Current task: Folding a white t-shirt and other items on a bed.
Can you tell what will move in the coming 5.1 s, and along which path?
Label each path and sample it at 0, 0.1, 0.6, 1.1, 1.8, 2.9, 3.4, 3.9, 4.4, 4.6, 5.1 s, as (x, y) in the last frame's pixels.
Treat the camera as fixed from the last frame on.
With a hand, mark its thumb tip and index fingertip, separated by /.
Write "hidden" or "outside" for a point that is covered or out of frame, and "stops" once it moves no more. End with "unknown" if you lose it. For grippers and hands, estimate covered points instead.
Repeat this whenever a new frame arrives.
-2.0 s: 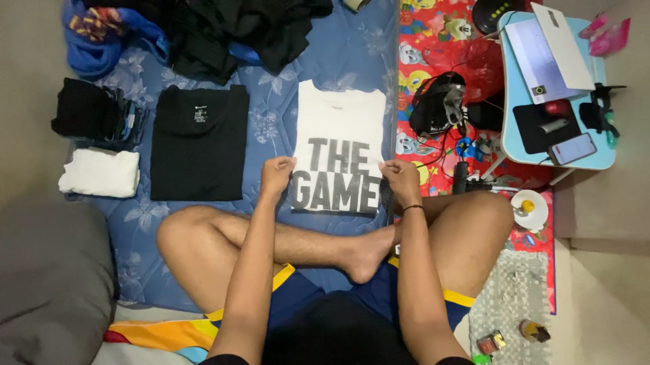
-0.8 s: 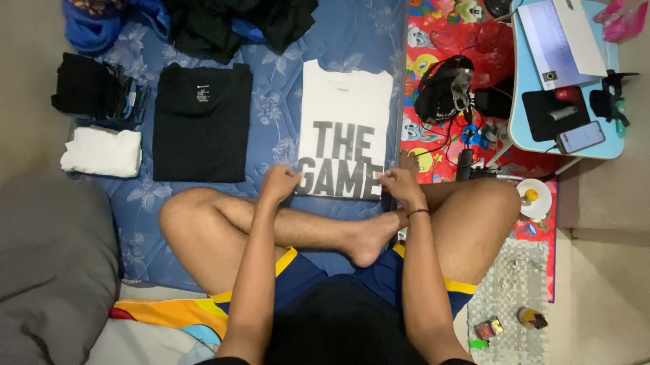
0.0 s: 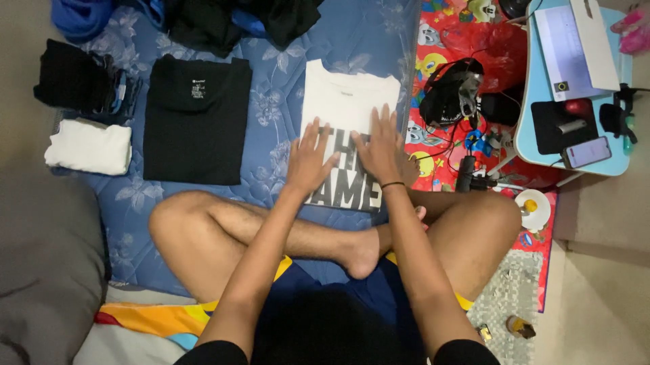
white t-shirt printed THE GAME: (347, 138) (347, 138) (347, 138) (347, 138) (347, 138) (347, 138) (347, 138) (347, 138) (348, 151) (344, 153) (343, 163)
left hand: (334, 152)/(325, 125) (335, 151)/(319, 123) (330, 110)/(312, 83) (321, 120)/(298, 94) (241, 135)/(227, 132) (180, 62)/(182, 77) (190, 87)/(183, 76) (312, 188)/(305, 191) (318, 207)/(322, 203) (335, 215)/(336, 208) (345, 217)/(351, 201)
right hand: (356, 136)/(378, 111) (354, 133)/(378, 108) (358, 111)/(385, 88) (370, 115)/(396, 98) (366, 160)/(391, 142) (226, 96)/(228, 90) (244, 84)/(244, 71) (385, 154)/(394, 153) (389, 160)/(377, 162) (395, 150)/(375, 150) (399, 153)/(367, 148)

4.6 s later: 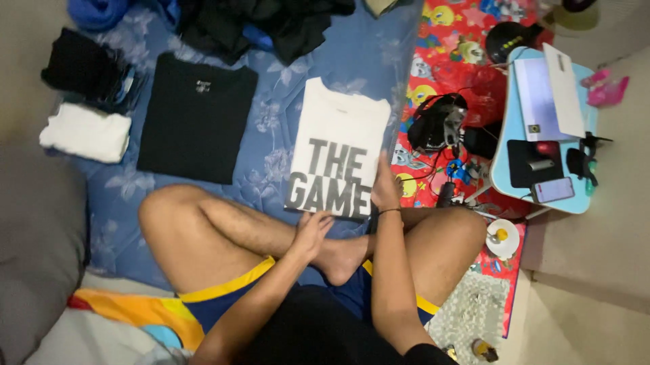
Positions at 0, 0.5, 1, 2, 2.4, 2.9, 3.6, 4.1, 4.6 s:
white t-shirt printed THE GAME: (338, 151) (337, 158) (275, 117) (205, 110) (204, 113) (208, 122) stops
black long pants: (216, 30) (216, 30) (216, 30) (216, 30) (216, 30) (216, 30) (216, 30) (216, 30) outside
left hand: (323, 210)/(325, 204) (334, 206)/(341, 193) (248, 175)/(234, 158) (198, 170)/(179, 168) (190, 171)/(157, 167) (235, 171)/(176, 140) (278, 177)/(261, 162) (260, 58)/(249, 49) (282, 43)/(277, 39)
right hand: (385, 155)/(367, 154) (388, 158)/(359, 151) (315, 97)/(286, 98) (247, 84)/(246, 73) (244, 92)/(263, 70) (228, 159)/(218, 112) (296, 151)/(297, 135) (349, 152)/(347, 142) (358, 141)/(348, 133)

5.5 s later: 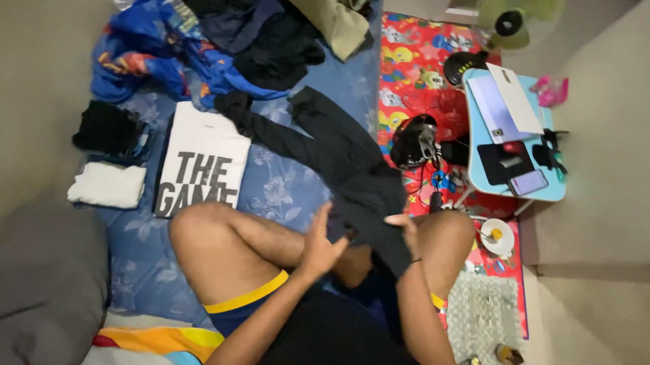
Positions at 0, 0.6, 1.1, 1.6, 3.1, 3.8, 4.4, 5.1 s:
black long pants: (355, 182) (360, 216) (348, 209) (334, 192) (327, 180) (333, 207) (327, 200) (333, 205)
left hand: (348, 236)/(334, 210) (333, 251)/(321, 243) (298, 218)/(302, 202) (262, 209)/(267, 186) (251, 187)/(262, 163) (257, 227)/(257, 221) (235, 243)/(250, 229) (341, 247)/(345, 227)
right hand: (386, 225)/(371, 221) (389, 237)/(400, 204) (386, 255)/(393, 223) (444, 201)/(432, 175) (422, 183)/(416, 159) (406, 217)/(400, 204) (397, 228)/(389, 210) (407, 224)/(406, 211)

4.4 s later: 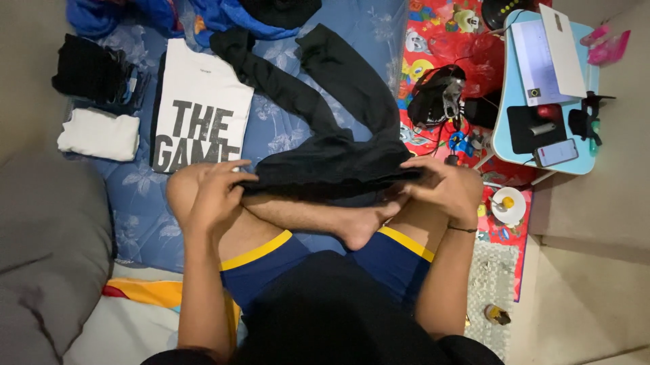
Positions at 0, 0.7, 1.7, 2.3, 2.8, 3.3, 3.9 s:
black long pants: (340, 152) (346, 159) (346, 163) (343, 161) (354, 179) (361, 172) (360, 175)
left hand: (240, 191)/(255, 178) (350, 202)/(357, 182) (357, 222)/(373, 217) (327, 175)/(320, 161) (359, 187)/(346, 167) (324, 163)/(340, 139) (358, 177)/(357, 150)
right hand: (413, 186)/(407, 167) (427, 184)/(427, 169) (331, 178)/(325, 177) (356, 149)/(349, 140) (344, 168)/(331, 158) (397, 134)/(385, 134) (390, 146)/(382, 146)

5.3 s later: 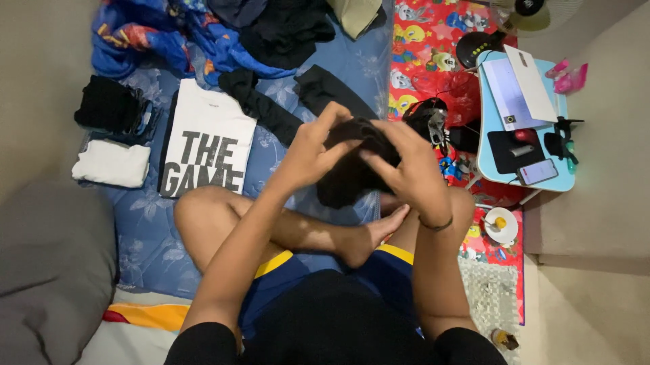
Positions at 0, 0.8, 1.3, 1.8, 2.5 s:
black long pants: (350, 162) (344, 176) (333, 170) outside (342, 86)
left hand: (357, 142)/(349, 118) (364, 157)/(352, 134) (339, 146)/(341, 130) (374, 5)/outside (344, 170)/(343, 150)
right hand: (366, 154)/(371, 124) (363, 176)/(367, 142) (377, 152)/(372, 141) outside (359, 168)/(359, 147)

